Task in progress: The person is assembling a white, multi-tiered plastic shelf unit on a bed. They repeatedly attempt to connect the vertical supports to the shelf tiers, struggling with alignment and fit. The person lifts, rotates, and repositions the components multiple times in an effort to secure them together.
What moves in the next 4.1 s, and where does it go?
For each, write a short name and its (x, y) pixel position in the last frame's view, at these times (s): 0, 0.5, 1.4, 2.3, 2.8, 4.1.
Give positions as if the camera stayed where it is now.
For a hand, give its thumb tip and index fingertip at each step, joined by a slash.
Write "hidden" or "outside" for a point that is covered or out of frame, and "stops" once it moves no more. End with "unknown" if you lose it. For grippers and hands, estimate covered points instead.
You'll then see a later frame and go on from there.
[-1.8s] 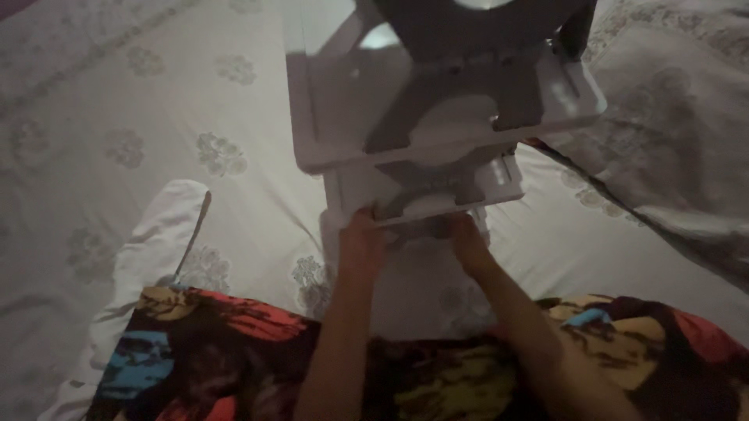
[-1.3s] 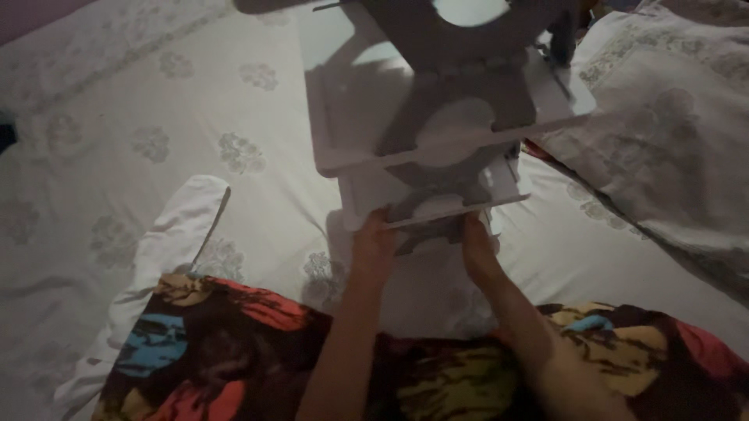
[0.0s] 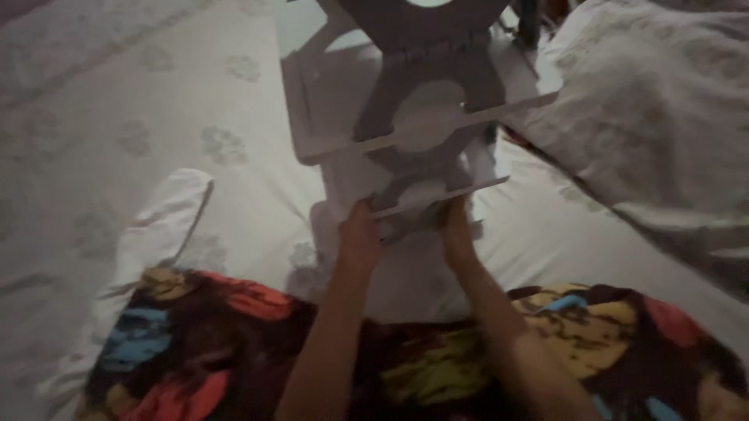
white multi-tier plastic shelf unit: (415, 103) (396, 110) (403, 117) (388, 82) (391, 100) (403, 95)
left hand: (371, 220)/(372, 201) (374, 220)/(371, 202) (310, 171)/(333, 163) (374, 188)/(384, 187) (374, 199)/(379, 200) (413, 163)/(414, 178)
right hand: (460, 196)/(443, 185) (458, 198)/(444, 190) (493, 168)/(465, 174) (501, 96)/(489, 107) (509, 120)/(515, 82) (472, 144)/(451, 156)

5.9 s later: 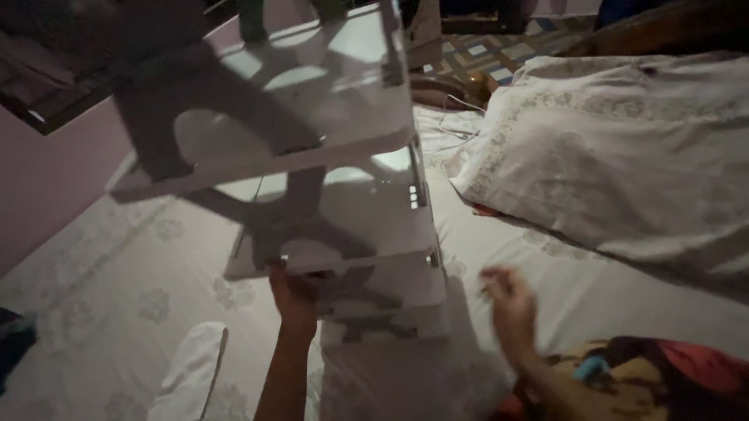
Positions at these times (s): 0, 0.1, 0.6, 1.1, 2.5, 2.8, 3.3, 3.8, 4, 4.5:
white multi-tier plastic shelf unit: (334, 205) (328, 206) (342, 199) (365, 214) (374, 221) (376, 226) (391, 227) (393, 221) (387, 220) (384, 212)
left hand: (271, 265)/(293, 249) (264, 268)/(282, 248) (256, 224)/(261, 206) (387, 283)/(396, 276) (356, 283)/(378, 300) (359, 282)/(378, 300) (396, 357)/(392, 345) (394, 335)/(403, 334) (388, 339)/(401, 344) (393, 334)/(396, 342)
right hand: (492, 278)/(486, 274) (491, 207)/(481, 200) (434, 200)/(428, 198) (423, 257)/(416, 248) (431, 255)/(428, 273) (456, 271)/(451, 275) (444, 321)/(437, 322) (446, 316)/(442, 312) (446, 317)/(442, 320) (442, 314)/(439, 304)

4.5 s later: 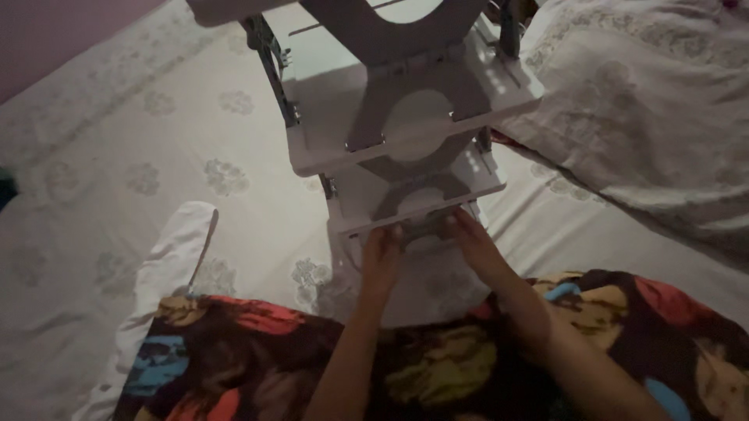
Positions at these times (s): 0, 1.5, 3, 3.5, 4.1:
white multi-tier plastic shelf unit: (410, 108) (412, 99) (386, 99) (406, 110) (400, 103)
left hand: (398, 232)/(398, 241) (348, 210)/(364, 206) (422, 189)/(423, 189) (390, 222)/(395, 226) (382, 230)/(372, 230)
right hand: (449, 221)/(444, 212) (530, 149)/(508, 164) (460, 182)/(457, 181) (442, 201)/(430, 205) (488, 182)/(479, 180)

